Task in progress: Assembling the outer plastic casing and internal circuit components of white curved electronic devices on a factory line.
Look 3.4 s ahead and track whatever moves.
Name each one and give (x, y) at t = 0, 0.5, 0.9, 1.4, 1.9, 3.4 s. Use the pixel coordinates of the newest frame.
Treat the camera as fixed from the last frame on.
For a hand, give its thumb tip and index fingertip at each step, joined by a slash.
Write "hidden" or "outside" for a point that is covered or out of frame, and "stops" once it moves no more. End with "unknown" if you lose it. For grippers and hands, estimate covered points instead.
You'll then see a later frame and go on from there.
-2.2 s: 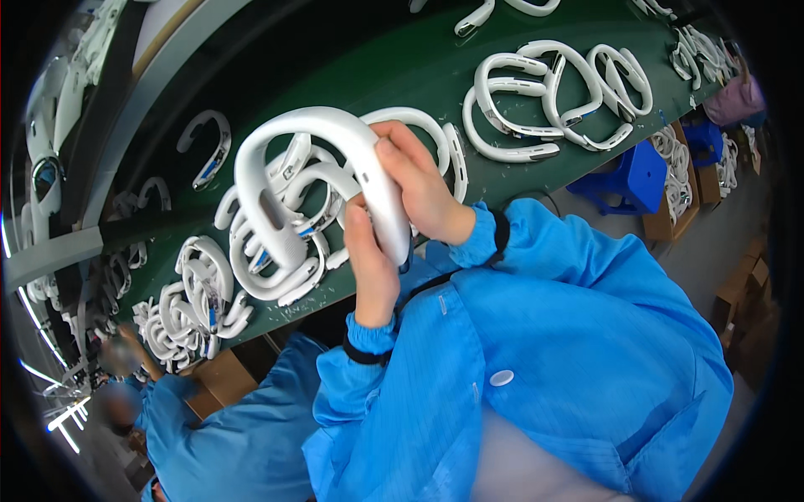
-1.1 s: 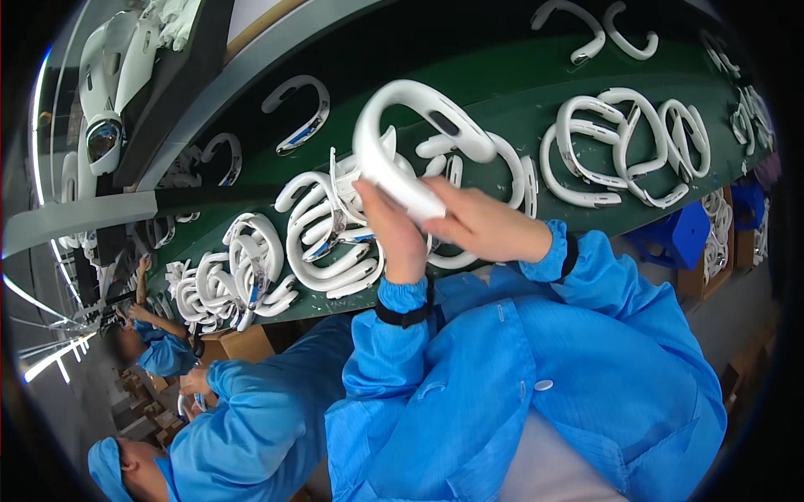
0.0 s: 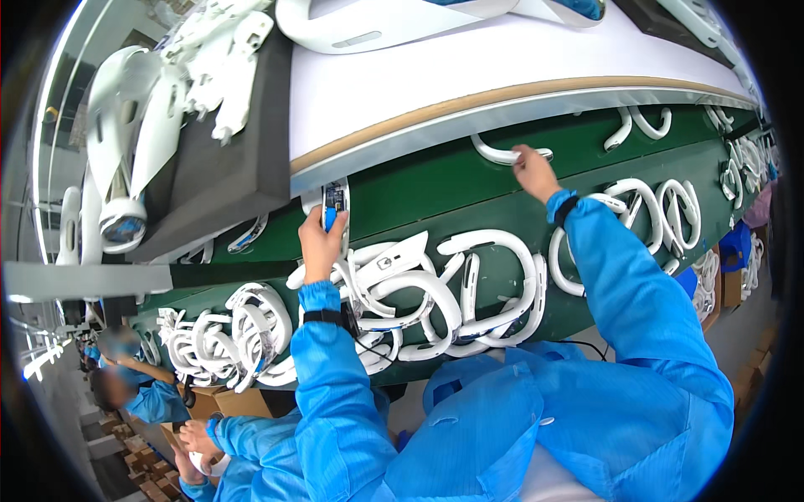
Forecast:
closed white neck fan: (502, 153) (666, 234) stops
open white neck fan with exposed circuit board: (333, 203) (451, 372) (480, 432) (494, 438) (490, 439) (475, 395)
left hand: (344, 214)/(334, 213) (412, 358)/(440, 300) (417, 406)/(483, 368) (446, 422)/(489, 350) (461, 432)/(495, 348) (445, 387)/(474, 320)
right hand: (520, 163)/(513, 151) (441, 325)/(417, 309) (523, 390)/(523, 370) (514, 400)/(502, 393) (514, 391)/(504, 387) (515, 350)/(506, 346)

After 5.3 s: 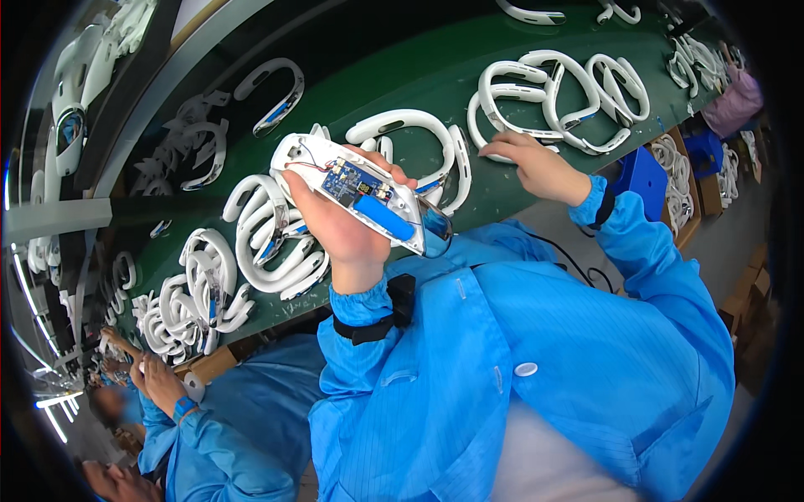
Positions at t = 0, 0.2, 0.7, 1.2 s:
open white neck fan with exposed circuit board: (356, 191) (362, 188) (391, 187) (461, 160)
left hand: (285, 174)/(358, 150) (296, 162)/(375, 148) (322, 157)/(388, 126) (416, 143)/(433, 124)
right hand: (503, 160)/(496, 155) (484, 170)/(468, 154) (428, 199)/(416, 185) (490, 116)/(431, 136)

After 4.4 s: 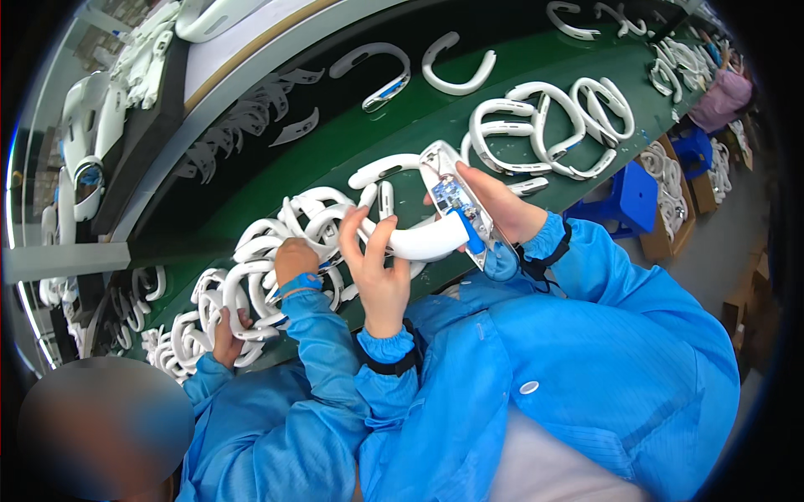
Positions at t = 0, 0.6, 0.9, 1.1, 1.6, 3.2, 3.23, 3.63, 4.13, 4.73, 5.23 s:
open white neck fan with exposed circuit board: (459, 203) (499, 231) (503, 187) (513, 209) (523, 186) (623, 216) (623, 216) (628, 167) (564, 107) (573, 89) hidden
white curved cover panel: (415, 238) (455, 214) (449, 192) (450, 198) (498, 234) (630, 212) (630, 211) (602, 172) hidden hidden hidden
white curved cover panel: (295, 129) (295, 129) (295, 129) (295, 129) (295, 129) (295, 129) (295, 129) (295, 129) (295, 129) (295, 129) (380, 53)
open white neck fan with blue battery: (381, 78) (381, 78) (381, 78) (381, 78) (381, 78) (558, 114) (556, 115) (548, 123) stops
left hand: (400, 245)/(396, 219) (437, 229)/(425, 192) (485, 194)/(453, 185) (487, 190)/(451, 178) (513, 245)/(518, 207) (546, 146)/(542, 135) (546, 150)/(542, 138) (451, 74)/(449, 76) (411, 101)/(406, 106) (390, 78)/(382, 90) (406, 67)/(400, 67)
right hand: (459, 166)/(433, 195) (488, 246)/(468, 235) (507, 250)/(480, 226) (521, 191)/(501, 214) (538, 178)/(514, 202) (653, 193)/(635, 173) (654, 193)/(636, 173) (642, 175)/(623, 149) (574, 140)/(566, 118) (553, 101)/(546, 81) (455, 38)/(452, 32)

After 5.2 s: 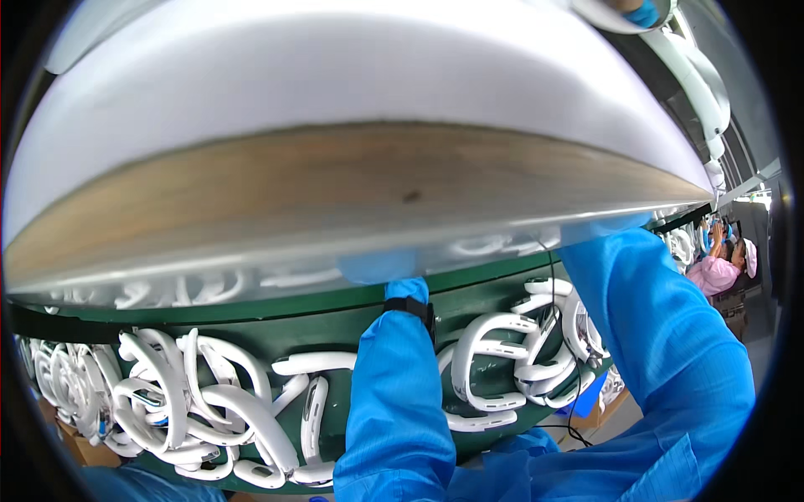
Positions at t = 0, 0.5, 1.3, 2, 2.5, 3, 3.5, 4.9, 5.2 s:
open white neck fan with exposed circuit board: hidden hidden hidden hidden (584, 235) (584, 235) (584, 235) (545, 245) (573, 257)
white curved cover panel: hidden hidden hidden hidden (541, 210) (541, 210) (541, 210) hidden (534, 230)
bunch of white cover panels: hidden (386, 166) (425, 152) (412, 219) (359, 455) (366, 415) (398, 409) (333, 395) (377, 394)
white curved cover panel: (480, 174) (476, 145) (451, 125) (457, 162) (354, 315) (374, 325) (430, 345) stops
left hand: (414, 200)/(406, 194) (359, 152)/(361, 157) (432, 144)/(395, 158) (427, 181)/(369, 178) (310, 376)/(265, 357) (315, 390)/(265, 389) (385, 331)/(362, 286) (296, 401)/(242, 389) (361, 376)/(338, 356)
right hand: (490, 191)/(489, 179) (467, 145)/(478, 135) (441, 133)/(441, 125) (439, 174)/(425, 166) (338, 364)/(329, 324) (362, 404)/(352, 374) (383, 416)/(367, 386) (565, 224)/(574, 210) (557, 243)/(560, 220)

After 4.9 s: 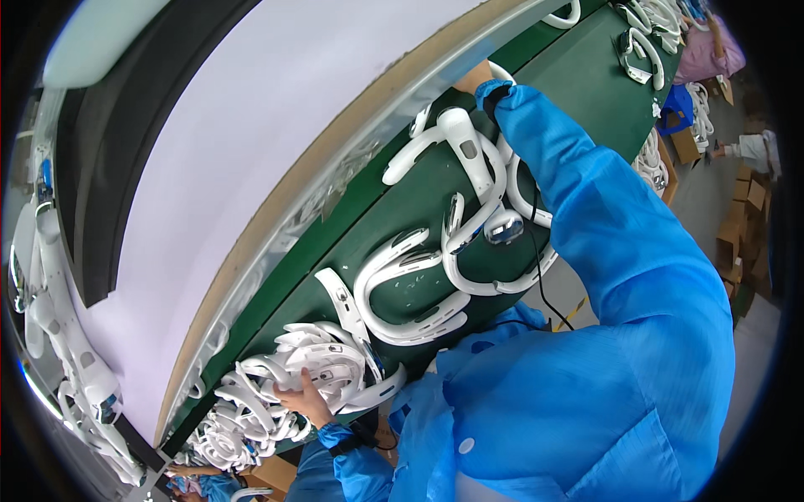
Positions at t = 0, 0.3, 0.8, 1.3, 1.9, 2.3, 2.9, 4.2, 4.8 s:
open white neck fan with exposed circuit board: (425, 115) (425, 145) (465, 140) (548, 188) (657, 247) (646, 317) (533, 273) (691, 302) (409, 479)
white curved cover panel: hidden (392, 119) (482, 63) (591, 99) (749, 206) (769, 245) (593, 89) (751, 215) (407, 392)
open white neck fan with blue battery: (465, 176) (465, 176) (449, 197) (462, 201) (497, 284) (486, 365) (486, 365) (486, 232) (424, 267)
left hand: (302, 374)/(274, 386) (309, 350)/(289, 347) (432, 206)/(402, 187) (471, 230)/(458, 216) (494, 257)/(498, 242) (518, 300)/(508, 267) (483, 278)/(495, 285) (500, 286)/(484, 259) (413, 450)/(388, 422)
right hand: (446, 68)/(446, 47) (415, 124)/(398, 102) (489, 98)/(504, 61) (571, 137)/(602, 96) (701, 220)/(723, 195) (708, 266)/(731, 221) (576, 171)/(579, 109) (699, 271)/(709, 195) (413, 442)/(402, 415)

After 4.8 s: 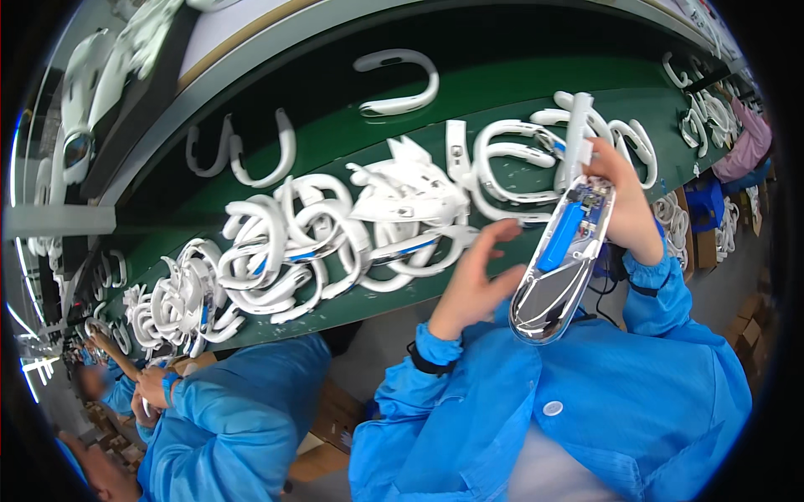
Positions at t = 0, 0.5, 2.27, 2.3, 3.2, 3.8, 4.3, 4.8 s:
open white neck fan with exposed circuit board: (565, 245) (394, 312) (344, 373) (341, 374) (263, 339) (291, 347) (329, 330) (350, 358)
white curved cover panel: (578, 136) (372, 231) (370, 316) (367, 317) (213, 311) (221, 327) (256, 303) (306, 306)
open white neck fan with blue battery: (408, 83) (408, 83) (289, 148) (281, 160) (400, 156) (568, 172) stops
white curved cover panel: hidden hidden hidden hidden (463, 283) (463, 283) (481, 255) (509, 242)
left hand: (526, 273)/(511, 221) (409, 275)/(372, 239) (284, 319)/(275, 277) (283, 319)/(273, 277) (239, 363)/(220, 282) (260, 401)/(219, 279) (291, 367)/(309, 285) (354, 354)/(317, 294)
right hand: (571, 199)/(577, 146) (411, 290)/(405, 237) (312, 178)/(309, 167) (310, 188)/(307, 177) (234, 176)/(238, 183) (574, 199)/(562, 210) (489, 264)/(490, 265) (511, 265)/(507, 268)

